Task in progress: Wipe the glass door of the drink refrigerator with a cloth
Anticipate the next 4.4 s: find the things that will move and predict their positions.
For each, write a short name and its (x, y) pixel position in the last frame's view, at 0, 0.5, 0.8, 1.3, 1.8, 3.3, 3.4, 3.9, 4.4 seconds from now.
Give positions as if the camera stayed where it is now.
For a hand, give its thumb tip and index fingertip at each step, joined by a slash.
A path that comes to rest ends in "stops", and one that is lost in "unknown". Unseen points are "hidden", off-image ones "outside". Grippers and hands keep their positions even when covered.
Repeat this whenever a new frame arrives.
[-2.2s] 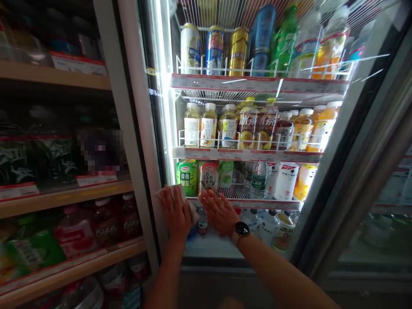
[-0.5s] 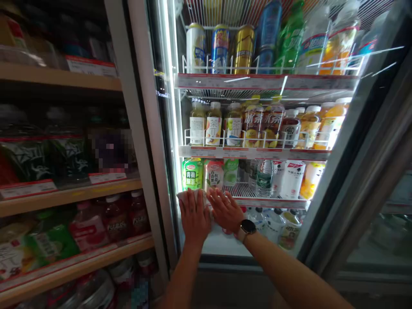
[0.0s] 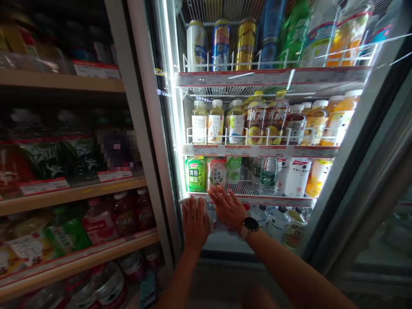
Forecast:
white cleaning cloth: (198, 208) (199, 201) (199, 201) (210, 189) (210, 196) (286, 161) (272, 174) (292, 196) (290, 198)
left hand: (205, 212)/(201, 199) (209, 206)/(202, 195) (213, 206)/(201, 194) (211, 217)/(191, 194) (197, 199)/(184, 188) (212, 199)/(202, 188) (212, 200)/(202, 188) (210, 200)/(196, 186) (249, 198)/(254, 182)
right hand: (216, 205)/(208, 193) (218, 205)/(208, 194) (218, 205)/(207, 195) (212, 209)/(204, 192) (218, 211)/(203, 203) (279, 178)/(281, 159) (271, 193)/(266, 176) (286, 210)/(288, 195) (275, 208)/(287, 195)

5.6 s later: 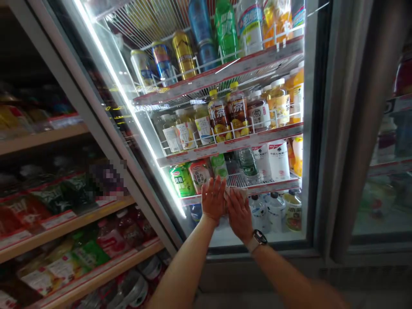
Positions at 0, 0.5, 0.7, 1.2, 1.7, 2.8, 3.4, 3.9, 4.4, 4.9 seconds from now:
white cleaning cloth: (236, 196) (305, 186) (311, 188) (242, 185) (315, 181) (309, 179) (295, 175) (202, 199) (280, 173) (205, 202)
left hand: (224, 194)/(225, 180) (224, 194)/(225, 181) (224, 194)/(225, 181) (225, 193)/(225, 181) (225, 193)/(225, 181) (224, 193)/(225, 181) (188, 190)/(181, 177) (188, 192)/(181, 181) stops
right hand: (233, 207)/(228, 193) (288, 197)/(300, 183) (291, 195)/(308, 182) (236, 198)/(232, 184) (299, 189)/(311, 172) (294, 191)/(300, 174) (274, 184)/(288, 169) (203, 211)/(192, 200) (262, 185)/(270, 169) (205, 214)/(195, 204)

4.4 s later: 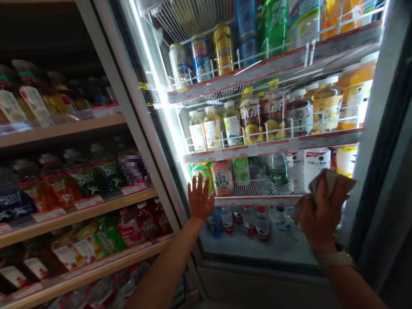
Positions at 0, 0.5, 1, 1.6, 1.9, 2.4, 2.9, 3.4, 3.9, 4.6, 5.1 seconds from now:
white cleaning cloth: (331, 185) (229, 205) (281, 195) (260, 203) (233, 214) (356, 204) (288, 202) (241, 220) (360, 204) (238, 227) (351, 208)
left hand: (212, 192)/(208, 178) (212, 192)/(208, 179) (213, 193)/(208, 179) (223, 213)/(214, 202) stops
right hand: (301, 196)/(317, 178) (228, 217)/(219, 205) (270, 211)/(270, 197) (251, 217)/(247, 203) (228, 225)/(220, 216) (327, 214)/(341, 196) (271, 213)/(278, 199) (247, 233)/(233, 223) (331, 214)/(349, 199) (242, 238)/(229, 231) (341, 221)/(363, 207)

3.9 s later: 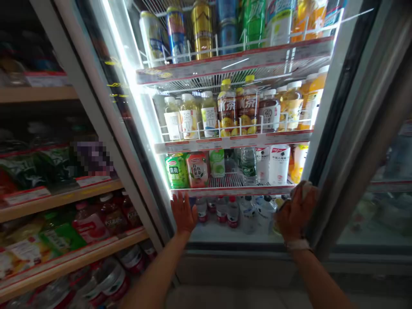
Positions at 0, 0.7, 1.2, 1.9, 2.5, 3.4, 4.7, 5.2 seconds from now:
white cleaning cloth: (303, 193) (208, 217) (297, 196) (208, 207) (302, 193) (209, 209) (210, 210) (287, 180)
left hand: (194, 205)/(185, 194) (194, 206)/(186, 195) (193, 204)/(185, 194) (194, 206)/(186, 196) (194, 205)/(186, 194) (198, 198)/(190, 184) stops
right hand: (283, 202)/(297, 189) (210, 227)/(199, 222) (290, 207)/(304, 195) (211, 220)/(201, 210) (290, 204)/(295, 189) (211, 220)/(199, 212) (215, 221)/(202, 215) (268, 192)/(278, 176)

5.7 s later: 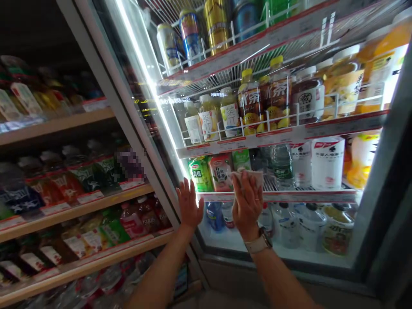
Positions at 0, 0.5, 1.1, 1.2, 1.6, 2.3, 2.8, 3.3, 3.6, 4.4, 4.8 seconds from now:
white cleaning cloth: (247, 180) (213, 211) (281, 182) (290, 172) (219, 207) (201, 177) (225, 220) (207, 189) (217, 214) (231, 229) (285, 132)
left hand: (203, 200)/(192, 186) (203, 200)/(191, 186) (204, 199)/(192, 186) (204, 199)/(192, 186) (205, 200)/(193, 185) (205, 199)/(201, 186) (208, 202)/(195, 186) (208, 201)/(195, 186) (211, 204)/(196, 185) (205, 200)/(193, 187) (204, 199)/(193, 185)
right hand: (239, 196)/(235, 179) (222, 224)/(206, 215) (278, 202)/(272, 183) (279, 192)/(280, 169) (227, 221)/(209, 216) (206, 192)/(191, 186) (234, 230)/(217, 226) (213, 203)/(198, 198) (225, 225)/(209, 222) (241, 237)/(224, 235) (297, 156)/(265, 152)

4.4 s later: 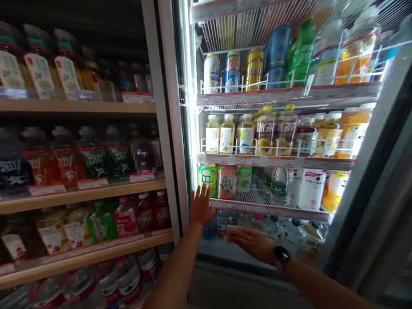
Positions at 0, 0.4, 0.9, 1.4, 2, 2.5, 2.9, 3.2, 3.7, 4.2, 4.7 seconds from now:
white cleaning cloth: (234, 233) (297, 159) (274, 219) (282, 167) (268, 211) (299, 160) (279, 202) (283, 204) (346, 206) (288, 201) (361, 219)
left hand: (213, 203)/(209, 188) (213, 202)/(209, 187) (259, 196)/(260, 179) (257, 195)/(260, 180) (255, 195)/(259, 180) (256, 195)/(259, 180) (256, 195)/(260, 180) (257, 195)/(261, 180) (270, 204)/(275, 189) stops
right hand: (242, 241)/(227, 238) (302, 178)/(282, 170) (282, 230)/(266, 223) (289, 182)/(275, 172) (274, 223)/(257, 214) (299, 179)/(288, 164) (277, 216)/(273, 203) (279, 216)/(278, 202) (320, 211)/(337, 198) (285, 214)/(283, 198) (334, 223)/(352, 211)

